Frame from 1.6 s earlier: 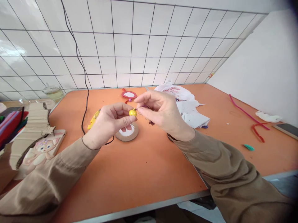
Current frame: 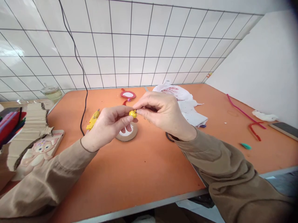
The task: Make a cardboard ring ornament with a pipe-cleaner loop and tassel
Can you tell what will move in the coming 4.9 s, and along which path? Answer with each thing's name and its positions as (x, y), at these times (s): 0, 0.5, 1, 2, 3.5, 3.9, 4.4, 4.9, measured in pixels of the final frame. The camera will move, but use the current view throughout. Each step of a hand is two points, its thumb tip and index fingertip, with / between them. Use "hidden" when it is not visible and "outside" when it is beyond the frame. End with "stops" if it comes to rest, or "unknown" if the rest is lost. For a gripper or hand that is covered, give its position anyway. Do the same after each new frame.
yellow bell bead: (133, 114) (133, 114) (132, 112) hidden hidden (122, 114) (128, 113) (129, 112)
dark purple tassel: (150, 109) (149, 109) (137, 108) (147, 113) (146, 113) (144, 111) (148, 112) (147, 112)
left hand: (136, 117)/(138, 117) (139, 117)/(139, 116) (138, 115)/(138, 115) (136, 113)/(128, 124) (134, 115)/(129, 120) (127, 122)/(128, 114) (138, 116)/(134, 113) (139, 116)/(128, 111)
right hand: (138, 109)/(135, 114) (139, 109)/(133, 113) (137, 106)/(139, 111) (133, 114)/(127, 112) (136, 116)/(139, 119) (136, 113)/(139, 117) (136, 112)/(140, 117) (136, 114)/(141, 117)

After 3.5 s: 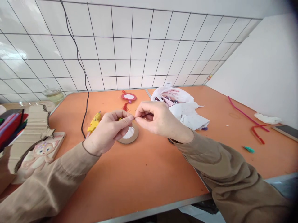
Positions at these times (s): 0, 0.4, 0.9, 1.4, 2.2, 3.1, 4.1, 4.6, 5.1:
yellow bell bead: hidden (124, 117) (130, 115) (130, 115) (131, 116) (130, 117) (131, 116) (134, 116) (133, 115)
left hand: (136, 117)/(131, 123) (128, 124)/(129, 116) (140, 118)/(135, 115) (141, 118)/(130, 114) (143, 120)/(130, 114) (142, 120)/(130, 116) (140, 117)/(132, 115) (135, 112)/(133, 115) (133, 112)/(135, 116)
right hand: (138, 118)/(141, 121) (137, 116)/(140, 119) (138, 115)/(142, 119) (138, 116)/(143, 120) (137, 117)/(145, 121) (135, 118)/(141, 122) (140, 114)/(146, 120) stops

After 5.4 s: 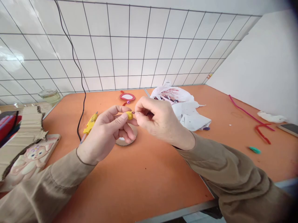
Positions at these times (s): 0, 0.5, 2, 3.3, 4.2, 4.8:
yellow bell bead: (129, 115) (130, 116) (118, 133) (126, 115) (128, 116) (130, 120)
dark purple tassel: (148, 113) (148, 114) (144, 122) (147, 115) (147, 116) (146, 117)
left hand: (131, 113)/(130, 115) (135, 115)/(132, 116) (128, 114)/(125, 130) (124, 113)/(126, 115) (125, 112)/(131, 112) (130, 114)/(132, 117)
right hand: (138, 113)/(144, 119) (137, 115)/(143, 120) (137, 118)/(139, 126) (137, 115)/(140, 120) (135, 115)/(139, 121) (135, 115)/(139, 124)

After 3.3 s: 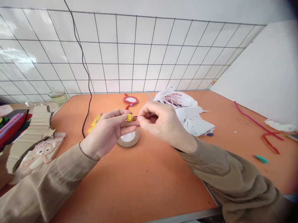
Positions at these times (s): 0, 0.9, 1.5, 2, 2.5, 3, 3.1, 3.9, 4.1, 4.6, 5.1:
yellow bell bead: (130, 117) (133, 118) (134, 121) (134, 122) (133, 125) (132, 123) (130, 128) (134, 132) (137, 130) (135, 148) (133, 152)
dark purple tassel: (151, 117) (151, 118) (151, 119) (148, 122) (147, 124) (140, 122) (134, 125) (134, 137) (134, 138) (131, 152) (135, 157)
left hand: (129, 114)/(131, 117) (130, 114)/(136, 114) (135, 116)/(136, 119) (139, 121)/(137, 119) (141, 118)/(132, 123) (129, 118)/(126, 120) (128, 120)/(123, 119) (135, 119)/(137, 125) (138, 122)/(138, 130) (122, 128)/(123, 130) (125, 131)/(125, 129)
right hand: (141, 117)/(144, 122) (139, 117)/(144, 123) (140, 117)/(144, 126) (139, 118)/(141, 126) (137, 120)/(140, 127) (132, 130)/(130, 124) (131, 130)/(127, 121) (132, 121)/(131, 121) (134, 120)/(131, 116) (133, 140)/(125, 140) (131, 144)/(128, 144)

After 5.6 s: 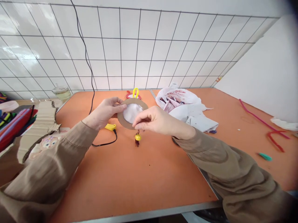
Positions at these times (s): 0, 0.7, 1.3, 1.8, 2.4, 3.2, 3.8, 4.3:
yellow bell bead: (138, 138) (139, 126) (140, 125) (139, 126) (141, 121) (139, 123) (139, 121) hidden
dark purple tassel: (137, 142) (134, 128) (137, 129) (135, 129) (135, 124) (131, 129) (130, 131) (129, 130)
cardboard ring with white center and yellow loop: (133, 113) (134, 103) (135, 102) (135, 104) (141, 97) (141, 97) (140, 100) hidden
left hand: (130, 106)/(124, 107) (129, 97)/(120, 101) (128, 98)/(121, 100) (128, 98)/(120, 101) (137, 101)/(132, 90) (144, 117)/(143, 122) (141, 113)/(141, 123) (140, 115)/(142, 123)
right hand: (135, 127)/(134, 130) (136, 114)/(132, 117) (136, 110)/(130, 108) (132, 114)/(148, 78) (136, 107)/(154, 75) (137, 105)/(151, 80) (137, 104)/(138, 100) unknown

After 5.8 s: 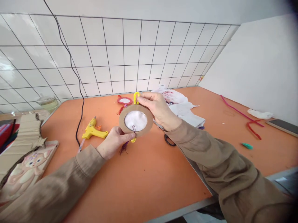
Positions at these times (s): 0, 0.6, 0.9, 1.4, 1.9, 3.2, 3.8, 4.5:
yellow bell bead: (133, 140) (135, 143) (135, 144) (129, 132) hidden (131, 136) stops
dark purple tassel: (124, 147) (124, 149) (122, 154) (123, 141) (121, 141) (125, 143) (127, 144) (126, 145)
cardboard ring with white center and yellow loop: (136, 121) (136, 124) (136, 124) (124, 113) hidden (126, 117) (127, 118) (129, 118)
left hand: (139, 135)/(134, 135) (140, 137)/(137, 139) (140, 137)/(136, 140) (131, 127)/(130, 126) unknown
right hand: (134, 97)/(142, 107) (131, 102)/(133, 109) (130, 101)/(132, 110) (132, 109)/(132, 113) (131, 120)/(132, 125) (130, 118)/(137, 123) (128, 116)/(132, 122) (133, 109)/(128, 101)

